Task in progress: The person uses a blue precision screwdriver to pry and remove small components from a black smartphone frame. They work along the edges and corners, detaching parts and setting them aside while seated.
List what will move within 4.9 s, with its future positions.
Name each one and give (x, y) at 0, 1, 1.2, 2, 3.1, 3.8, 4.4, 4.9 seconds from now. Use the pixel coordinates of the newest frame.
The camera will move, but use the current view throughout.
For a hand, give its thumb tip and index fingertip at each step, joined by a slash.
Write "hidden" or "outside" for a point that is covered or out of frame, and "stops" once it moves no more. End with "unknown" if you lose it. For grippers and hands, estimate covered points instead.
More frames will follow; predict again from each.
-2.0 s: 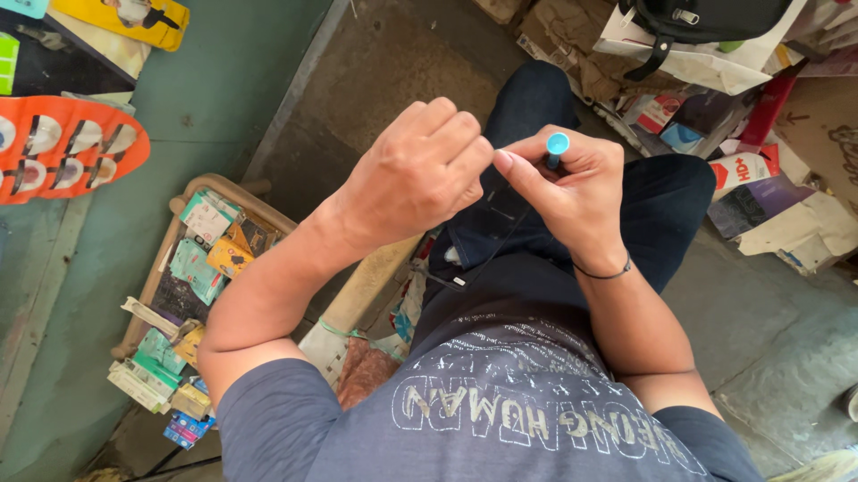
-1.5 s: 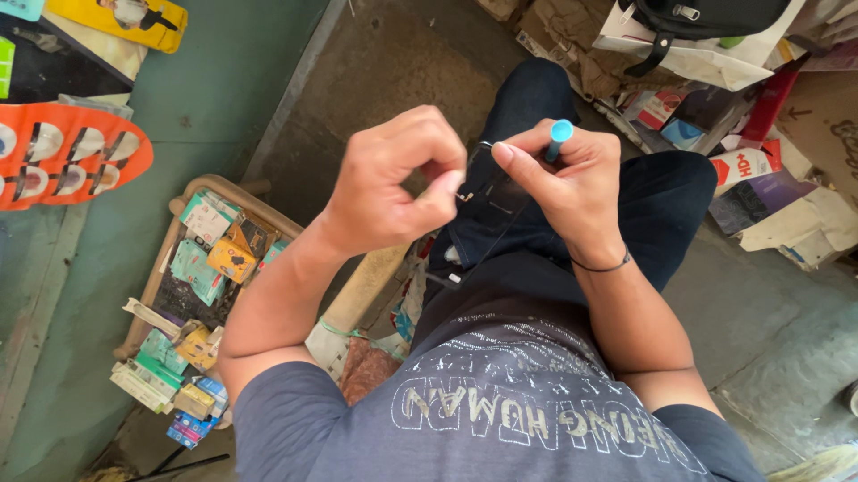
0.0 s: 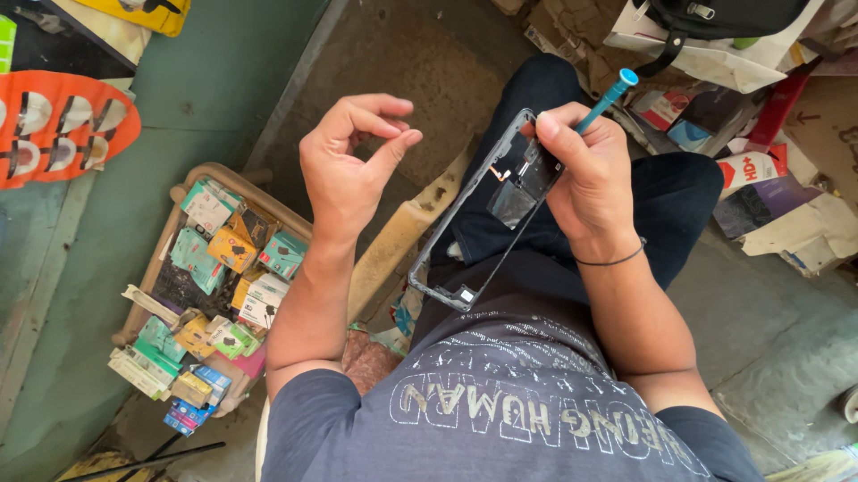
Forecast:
black smartphone frame: (485, 210) (448, 142) (435, 134) (433, 118) (438, 125) (459, 140) (461, 145) (455, 146)
blue precision screwdriver: (594, 114) (595, 128) (583, 132) (633, 194) (595, 205) (577, 200) (600, 206) (586, 210)
left hand: (416, 133)/(394, 131) (495, 224)/(470, 106) (457, 172)/(464, 94) (439, 166)/(467, 87) (443, 168)/(479, 102) (468, 183)/(504, 120) (467, 189)/(497, 119) (465, 200)/(496, 125)
right hand: (545, 122)/(543, 129) (550, 131)/(553, 133) (536, 145)/(538, 149) (594, 191)/(605, 163) (543, 184)/(560, 161) (521, 163)/(543, 149) (553, 185)/(578, 162) (532, 184)/(557, 165)

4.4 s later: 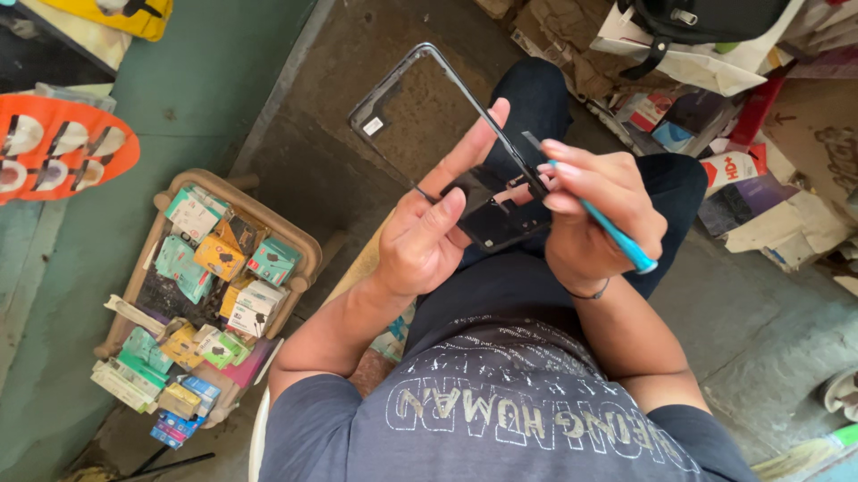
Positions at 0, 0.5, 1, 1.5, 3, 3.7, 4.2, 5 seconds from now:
black smartphone frame: (453, 150) (447, 151) (452, 158) (459, 158) (468, 199) (475, 210) (470, 210) (482, 197)
blue precision screwdriver: (593, 210) (578, 214) (564, 220) (563, 219) (552, 223) (558, 211) (559, 188) (583, 166)
left hand: (460, 195)/(489, 124) (459, 205)/(488, 130) (463, 214)/(498, 145) (365, 195)/(447, 107) (379, 186)/(449, 115) (387, 191)/(458, 119) (379, 187)/(451, 116) (431, 197)/(435, 115)
right hand: (546, 190)/(570, 167) (525, 189)/(549, 169) (508, 182)/(533, 167) (515, 194)/(536, 176) (501, 184)/(517, 174) (506, 177)/(526, 166) (515, 170)/(524, 151) (512, 162)/(514, 166)

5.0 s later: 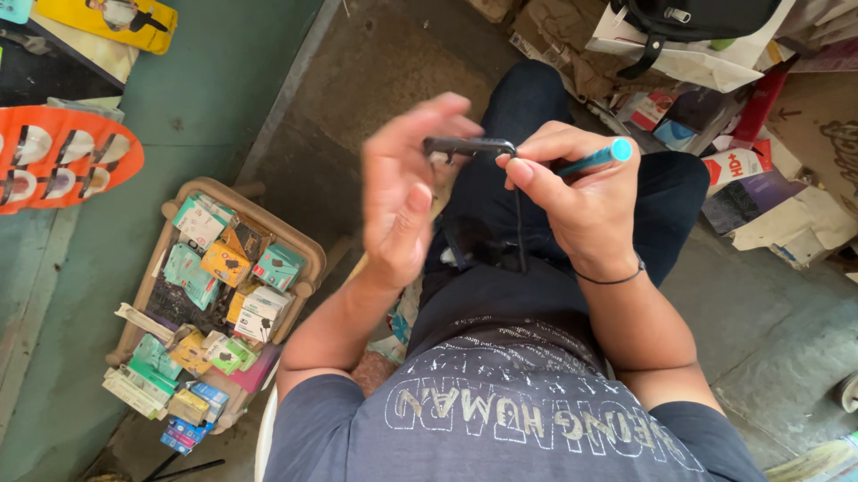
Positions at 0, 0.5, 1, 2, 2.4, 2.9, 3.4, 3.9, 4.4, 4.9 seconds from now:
black smartphone frame: (480, 198) (505, 222) (510, 223) (511, 220) (508, 222) (511, 222) (505, 229) (506, 221) (525, 191) (542, 169)
blue precision screwdriver: (579, 165) (583, 174) (583, 172) (579, 157) (575, 154) (580, 147) (581, 149) (588, 146) (685, 195) (520, 243)
left hand: (427, 198)/(430, 117) (498, 166)/(499, 151) (492, 166)/(492, 156) (482, 167)/(490, 156) (480, 178)/(476, 174) (482, 144)/(471, 142) (413, 112)/(393, 70) (460, 181)/(495, 140) (457, 176)/(486, 126) (468, 177)/(481, 123)
right hand: (508, 163)/(511, 166) (512, 176)/(515, 163) (509, 181)/(513, 173) (514, 175)/(513, 169) (511, 171)/(512, 164) (520, 164)/(514, 165) (533, 170)/(519, 170) (542, 160)/(528, 160) (708, 211)/(650, 168) (498, 214)/(504, 201)

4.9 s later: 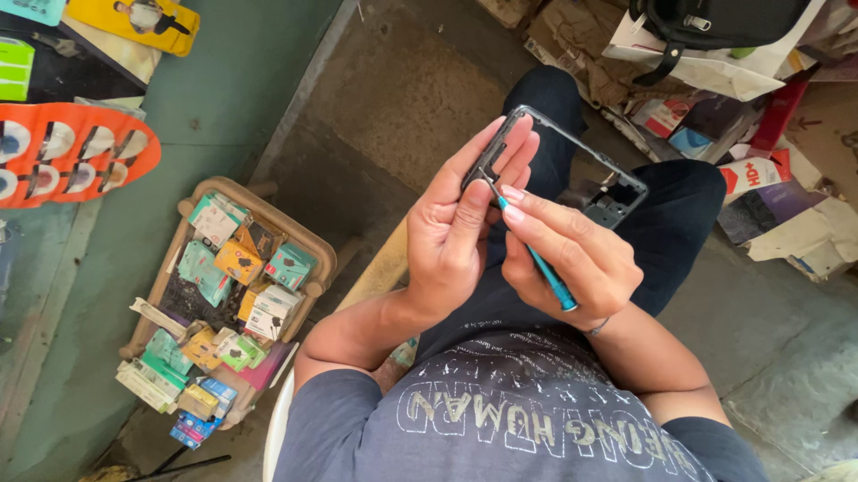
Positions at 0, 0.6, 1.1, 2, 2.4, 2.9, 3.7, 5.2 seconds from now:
black smartphone frame: (556, 175) (547, 163) (541, 152) (538, 148) (533, 142) (536, 143) (525, 140) (512, 206)
blue precision screwdriver: (532, 249) (515, 245) (513, 232) (507, 232) (505, 224) (510, 232) (496, 216) (575, 118)
left hand: (482, 183)/(496, 128) (480, 179)/(487, 129) (476, 172)/(483, 122) (473, 173)/(481, 123) (472, 166)/(481, 119) (469, 172)/(475, 120) (463, 166)/(470, 119) (493, 167)/(478, 168)
right hand: (511, 220)/(518, 207) (496, 205)/(504, 199) (496, 204)/(508, 194) (492, 203)/(501, 190) (489, 193)/(500, 181) (496, 210)/(504, 200) (482, 192)/(490, 179) (507, 152)/(520, 141)

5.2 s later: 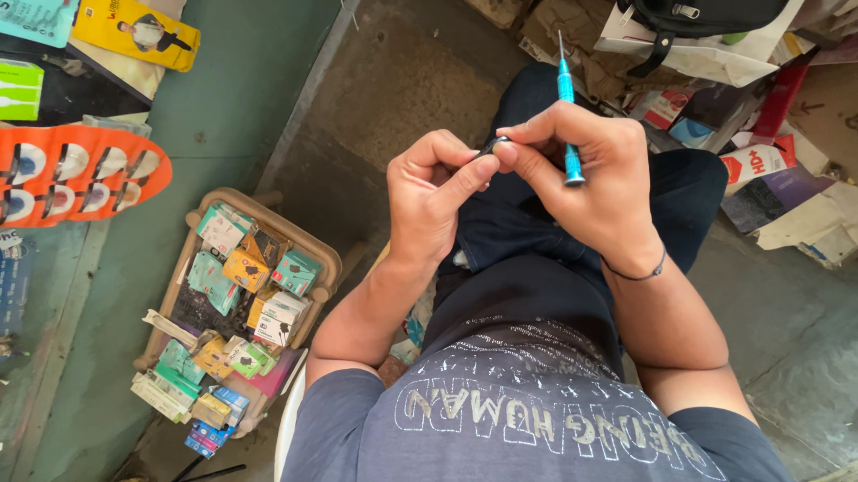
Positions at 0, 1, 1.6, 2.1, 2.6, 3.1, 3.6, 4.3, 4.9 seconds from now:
black smartphone frame: (509, 201) (510, 203) (518, 205) (517, 208) stops
blue precision screwdriver: (567, 110) (562, 118) (559, 121) (554, 124) (540, 135) (535, 140) (540, 130) (540, 140) (537, 136)
left hand: (489, 164)/(474, 165) (475, 168)/(478, 159) (485, 160)/(482, 163) (468, 183)/(476, 163) (478, 171)/(478, 163) (489, 167)/(484, 167) (474, 162)/(477, 164) (484, 166)/(469, 170) (491, 159)/(467, 175)
right hand: (502, 147)/(514, 136) (501, 148)/(511, 143) (502, 149)/(507, 144) (499, 156)/(505, 151) (482, 185)/(493, 155) (476, 182)/(488, 161) (485, 184)/(488, 161) (485, 168)/(487, 159) (487, 170)/(489, 160)

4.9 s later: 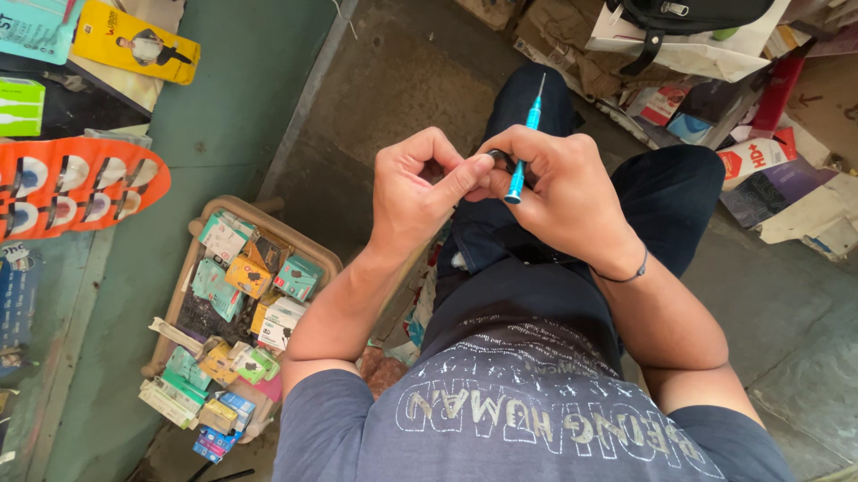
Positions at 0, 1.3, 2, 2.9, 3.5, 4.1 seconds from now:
black smartphone frame: (509, 214) (513, 197) (515, 199) (519, 207) (522, 211) (518, 215)
blue precision screwdriver: (528, 138) (509, 127) (502, 135) (504, 147) (504, 153) (502, 160)
left hand: (484, 162)/(461, 177) (466, 138)/(458, 153) (469, 131)/(448, 156) (461, 170)/(462, 159) (468, 158)/(463, 150) (462, 143)/(455, 138)
right hand: (480, 172)/(482, 163) (472, 148)/(468, 147) (469, 158)/(465, 144) (475, 171)/(471, 166) (475, 176)/(471, 171) (471, 180)/(468, 177)

